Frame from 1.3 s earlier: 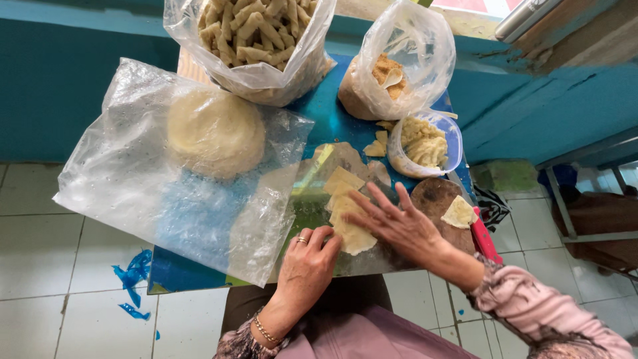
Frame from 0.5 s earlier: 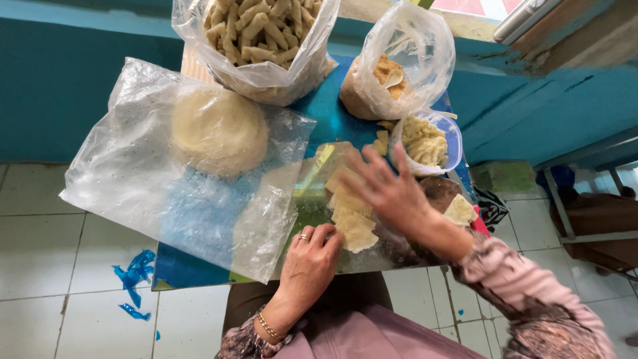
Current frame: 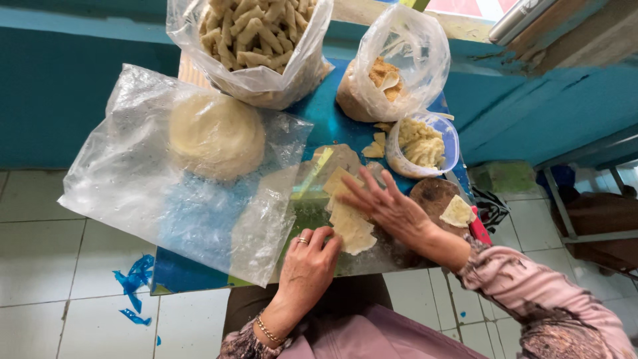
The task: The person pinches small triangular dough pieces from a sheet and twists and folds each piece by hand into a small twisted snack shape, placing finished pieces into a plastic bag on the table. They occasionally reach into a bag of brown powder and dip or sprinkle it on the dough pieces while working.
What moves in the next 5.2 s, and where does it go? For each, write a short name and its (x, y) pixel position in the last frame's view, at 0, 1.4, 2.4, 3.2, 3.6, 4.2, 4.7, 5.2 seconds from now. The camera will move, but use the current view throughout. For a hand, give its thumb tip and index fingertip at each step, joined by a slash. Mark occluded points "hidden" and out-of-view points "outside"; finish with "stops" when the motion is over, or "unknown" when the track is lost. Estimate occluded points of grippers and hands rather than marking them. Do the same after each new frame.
right hand: (371, 206)/(337, 192) (420, 195)/(432, 167) (378, 92)/(374, 90) (388, 99)/(382, 97) (388, 98)/(380, 91) (384, 82)/(382, 82) (385, 96)/(376, 92) (390, 70)/(391, 67)

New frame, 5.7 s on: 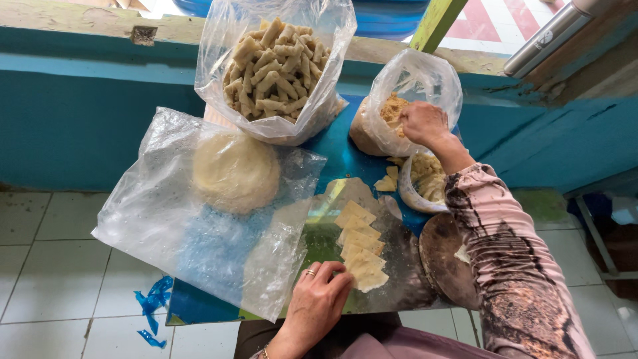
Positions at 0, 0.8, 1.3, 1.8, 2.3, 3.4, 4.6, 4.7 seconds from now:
small white plastic spoon: (396, 152) (387, 238) (379, 270) (396, 255) hidden (409, 127) stops
triangular dough piece: (371, 280) (371, 280) (371, 280) (371, 280) (371, 280) (365, 281) (360, 266) (360, 265)
left hand: (348, 287)/(347, 282) (342, 280)/(342, 273) (352, 286)/(362, 271) (354, 289)/(358, 274) (341, 281)/(341, 272) (353, 291)/(356, 275) (354, 272)/(353, 270) (355, 269)/(353, 267)
right hand: (408, 113)/(404, 116) (409, 229)/(407, 224) (393, 269)/(392, 262) (415, 247)/(413, 243) (417, 116)/(414, 113) (371, 295)/(377, 279) (365, 266)/(367, 261) (366, 263)/(368, 258)

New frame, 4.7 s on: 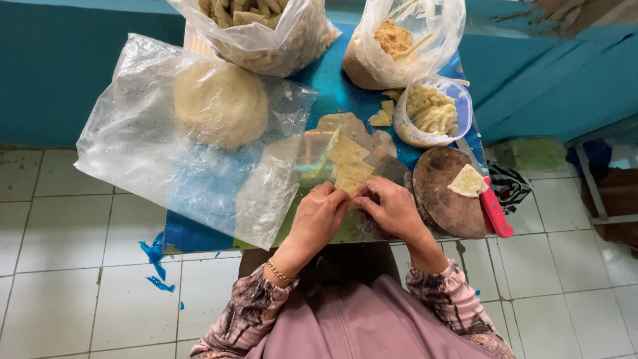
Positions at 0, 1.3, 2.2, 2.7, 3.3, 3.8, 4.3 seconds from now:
small white plastic spoon: (405, 53) (405, 53) (405, 53) (405, 53) (405, 53) (402, 58) (378, 158)
triangular dough piece: (352, 199) (359, 221) (363, 220) (351, 219) hidden hidden hidden
left hand: (348, 203)/(346, 202) (354, 235)/(352, 231) (352, 228)/(355, 219) (348, 218)/(346, 220) (343, 214)/(339, 215) (344, 215)/(339, 217) (337, 200)/(339, 189)
right hand: (358, 198)/(361, 194) (363, 226)/(366, 223) (369, 222)/(369, 216) (358, 229)/(358, 212) outside (405, 44)/(409, 47) (393, 149)/(393, 146)

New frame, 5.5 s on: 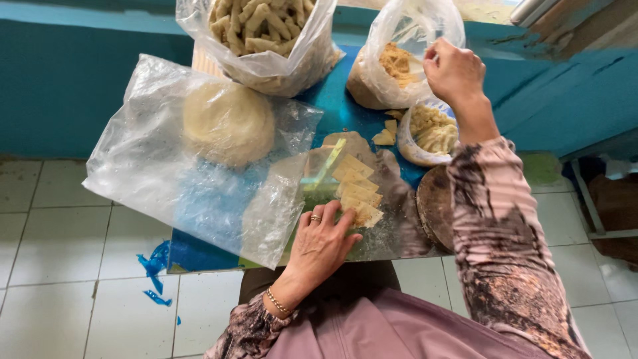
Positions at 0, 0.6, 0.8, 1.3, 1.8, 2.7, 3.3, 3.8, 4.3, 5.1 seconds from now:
small white plastic spoon: (415, 67) (396, 78) stops
triangular dough piece: (364, 214) (364, 214) (364, 214) (361, 220) (358, 216) (357, 215) (355, 226) stops
left hand: (354, 237)/(351, 213) (343, 226)/(340, 223) (344, 225)/(342, 221) (346, 230)/(355, 220) (343, 219)/(349, 214) (348, 218)/(350, 217) (349, 234)/(347, 233) (347, 243)/(350, 237) (349, 227)/(346, 226) (347, 231)/(349, 226)
right hand: (426, 60)/(427, 59) (377, 217)/(382, 213) (374, 218)/(378, 213) (367, 232)/(366, 217) (368, 229)/(360, 216) (360, 217)/(362, 212) (360, 235)/(362, 230) (359, 232)/(362, 228) (360, 237)/(362, 232) (361, 225)/(363, 221)

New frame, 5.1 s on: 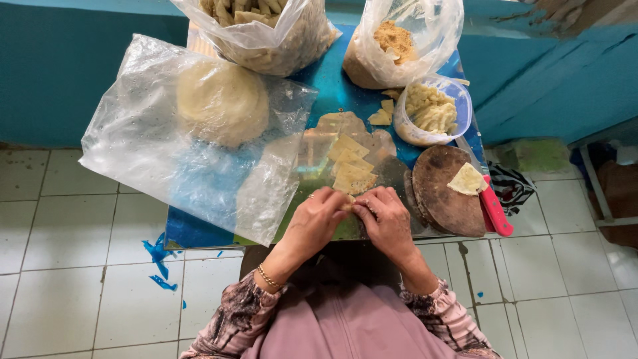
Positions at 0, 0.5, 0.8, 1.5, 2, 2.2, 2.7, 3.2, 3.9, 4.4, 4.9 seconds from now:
triangular dough piece: (351, 202) (351, 202) (354, 202) (354, 182) hidden hidden hidden hidden hidden hidden hidden
left hand: (342, 210)/(344, 206) (343, 206)/(344, 203) (345, 206)/(346, 203) (335, 197)/(338, 186) (339, 200)/(339, 196) (341, 201)/(340, 198) (340, 197)/(339, 194) (341, 198)/(338, 178) (343, 199)/(338, 179) stops
right hand: (356, 205)/(358, 201) (356, 208)/(358, 203) (358, 208)/(359, 198) (359, 181)/(359, 173) outside (420, 103)/(425, 78) (414, 134)/(413, 120) (381, 173)/(362, 160) (376, 163)/(354, 147) (396, 90)/(391, 78) (404, 43)/(406, 36)

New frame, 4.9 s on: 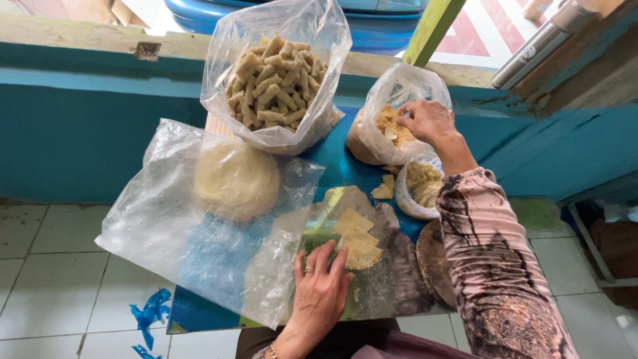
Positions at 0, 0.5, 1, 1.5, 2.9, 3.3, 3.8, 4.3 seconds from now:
small white plastic spoon: (392, 135) (392, 130) (393, 125) (390, 128) (391, 186) (370, 250) (365, 255) (409, 120)
right hand: (401, 123)/(402, 117) (391, 135)/(379, 128) (397, 125)/(393, 114) (394, 125)/(397, 117) (410, 182)/(403, 175) (388, 254)/(377, 239) (389, 255)/(378, 240) (422, 121)/(418, 120)

